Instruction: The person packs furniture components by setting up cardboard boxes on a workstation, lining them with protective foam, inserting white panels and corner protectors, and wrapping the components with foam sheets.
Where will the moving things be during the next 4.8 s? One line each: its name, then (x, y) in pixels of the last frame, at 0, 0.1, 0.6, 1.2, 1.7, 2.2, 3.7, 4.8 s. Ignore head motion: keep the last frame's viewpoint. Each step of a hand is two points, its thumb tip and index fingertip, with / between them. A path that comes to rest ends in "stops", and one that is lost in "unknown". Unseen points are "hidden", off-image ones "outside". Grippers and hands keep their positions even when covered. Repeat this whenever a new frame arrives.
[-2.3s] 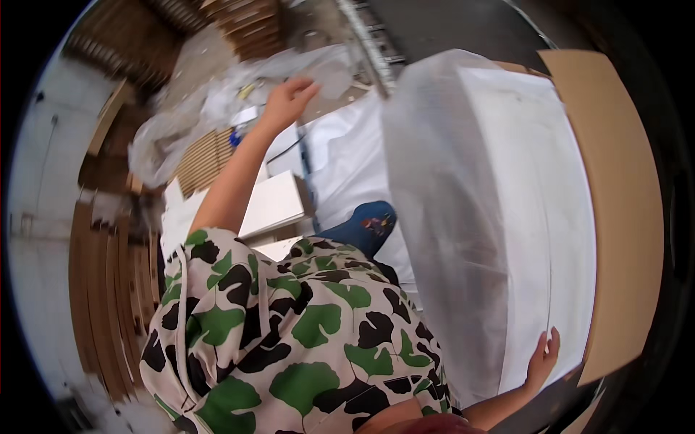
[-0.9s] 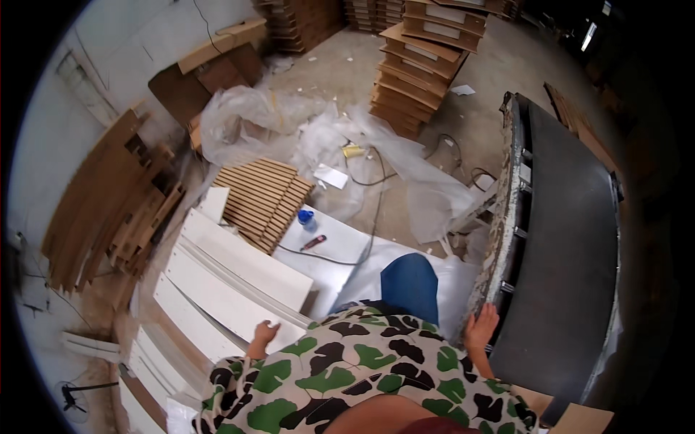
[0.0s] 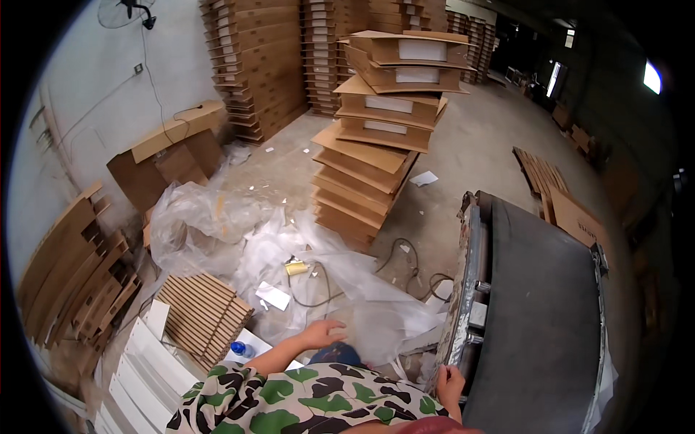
long printed cardboard box with foam lining: (407, 47) (407, 47) (407, 47) (391, 44) (411, 58) (499, 190) (533, 234) (545, 320)
left hand: (344, 334)/(343, 324) (347, 334)/(346, 326) (356, 240)/(355, 239) (307, 190)/(307, 193) (351, 120)/(363, 124) (454, 149)/(471, 164) (517, 166)/(520, 169) (499, 293)/(503, 289)
right hand: (442, 365)/(443, 369) (445, 344)/(445, 349) (500, 164)/(486, 179) (417, 35)/(415, 47) (460, 47)/(459, 52) (543, 358)/(547, 340) (426, 272)/(425, 270) (407, 390)/(407, 389)

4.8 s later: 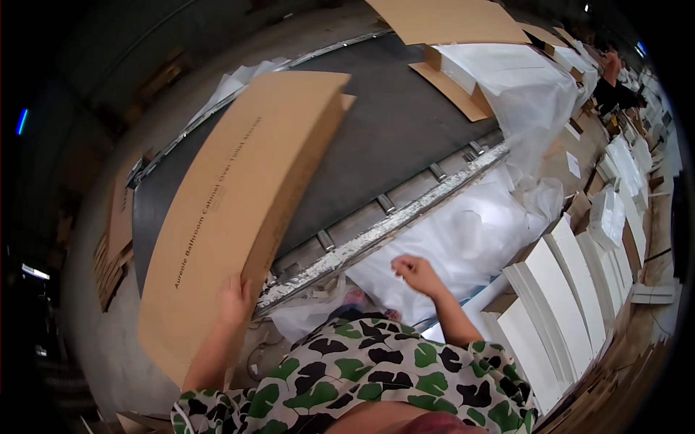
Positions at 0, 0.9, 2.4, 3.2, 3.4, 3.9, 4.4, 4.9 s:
long printed cardboard box with foam lining: (239, 212) (267, 194) (399, 128) stops
pair of long white panels: (559, 298) (559, 298) (559, 298) (559, 298) (559, 298) (567, 304) (552, 314) (571, 295)
left hand: (248, 279)/(241, 278) (232, 288)/(214, 272) (277, 218)/(274, 225) (505, 221)/(504, 216) (522, 238)/(519, 235) (527, 249)/(528, 244) (521, 258)/(523, 252) (569, 250)/(562, 241)
right hand: (396, 263)/(393, 264) (459, 109)/(459, 109) (422, 248)/(426, 245) (495, 302)/(491, 309) (506, 300)/(499, 305) (523, 291)/(515, 292) (519, 293)/(509, 299) (554, 281)/(548, 275)

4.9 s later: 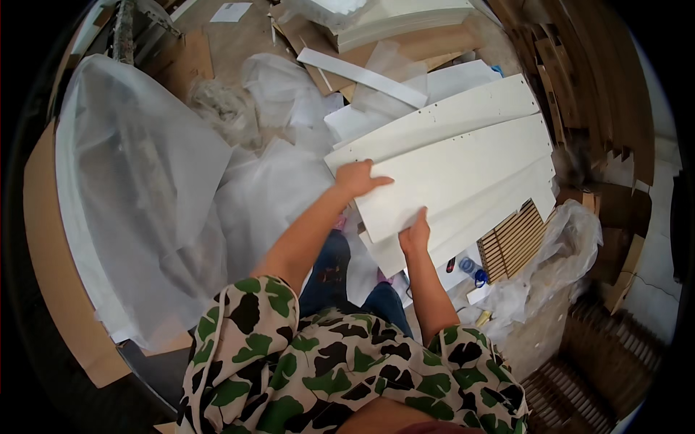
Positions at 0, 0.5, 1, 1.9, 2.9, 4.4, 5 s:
pair of long white panels: (456, 171) (447, 154) (453, 158) (502, 228) (337, 367) outside outside
left hand: (393, 181)/(370, 169) (360, 166)/(351, 147) (361, 173)/(347, 155) (475, 223)/(468, 225) (303, 419)/(307, 396) outside outside
right hand: (426, 208)/(411, 203) (388, 191)/(384, 196) (391, 198)/(383, 200) (485, 302)/(486, 299) (495, 337)/(495, 334) (199, 399)/(198, 380) (212, 418)/(203, 401)

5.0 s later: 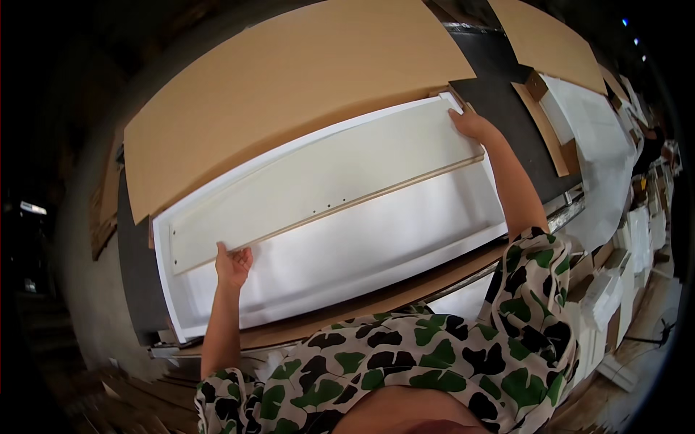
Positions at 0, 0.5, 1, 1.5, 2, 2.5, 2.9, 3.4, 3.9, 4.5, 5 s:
pair of long white panels: (320, 182) (312, 196) (323, 189) (316, 179) (352, 161) (352, 161) (352, 161) hidden hidden hidden hidden
left hand: (219, 239)/(240, 242) (221, 251)/(225, 262) (253, 252)/(245, 231) (250, 239)/(240, 217) (460, 238)/(468, 232) (505, 308)/(509, 296) (538, 268)/(541, 258) (581, 224)/(583, 219) (600, 233)/(599, 230) (617, 216)/(615, 215) (618, 206)/(616, 206)
right hand: (452, 107)/(462, 112) (429, 137)/(435, 128) (424, 187)/(419, 164) (474, 270)/(486, 256) (471, 364)/(473, 362) (505, 351)/(506, 348) (539, 337)/(543, 336) (550, 325)/(551, 328) (585, 291)/(582, 294) (606, 273)/(604, 277) (596, 282)/(596, 286)

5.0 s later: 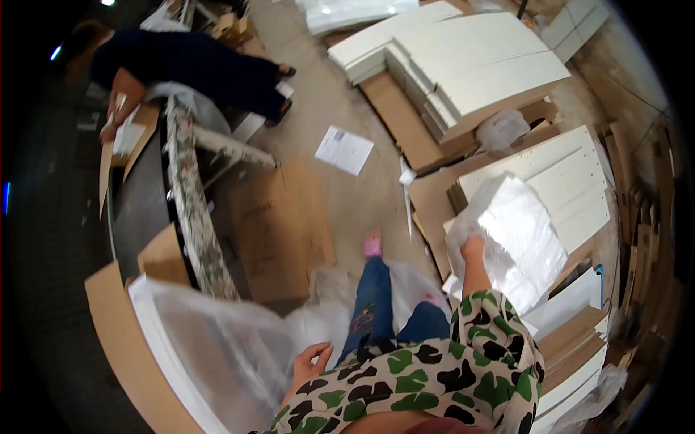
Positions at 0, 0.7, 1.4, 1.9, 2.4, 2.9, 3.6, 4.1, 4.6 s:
pair of long white panels: (445, 38) (445, 38) (445, 38) (445, 38) (445, 38) (445, 38) (438, 34) (420, 27) (381, 15)
small white foam block: hidden (482, 265) hidden hidden (419, 126) (393, 64) (422, 55) (391, 60) (345, 45)
left hand: (326, 347)/(324, 342) (292, 248)/(294, 246) (284, 146)/(286, 147) (280, 107)/(281, 108) (257, 98)/(260, 97) (274, 57)/(275, 61) (405, 40)/(405, 40) (374, 43)/(371, 47) (351, 29)/(340, 33)
right hand: (461, 243)/(468, 234) (474, 276)/(477, 263) (464, 233)/(467, 215) (465, 185)/(475, 177) (422, 142)/(426, 140) (381, 73)/(389, 73) (405, 54)/(416, 63) (378, 57)/(381, 66) (334, 44)/(339, 50)

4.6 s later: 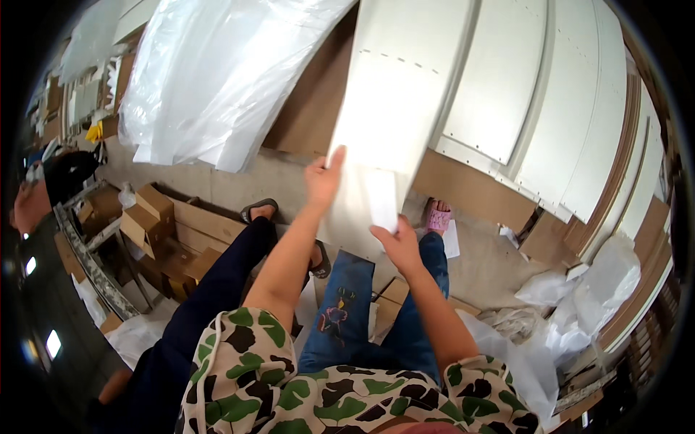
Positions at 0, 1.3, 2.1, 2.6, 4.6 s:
pair of long white panels: (396, 98) (405, 127) (522, 365) hidden (579, 431)
small white foam block: (382, 202) (428, 258) (460, 345) (535, 433) outside
left hand: (345, 148)/(337, 172) (348, 185)/(377, 198) (311, 36)/(335, 48) unknown
right hand: (376, 225)/(382, 215) (421, 274)/(422, 263) (444, 370)/(442, 351) outside/(536, 428) outside/(545, 433)

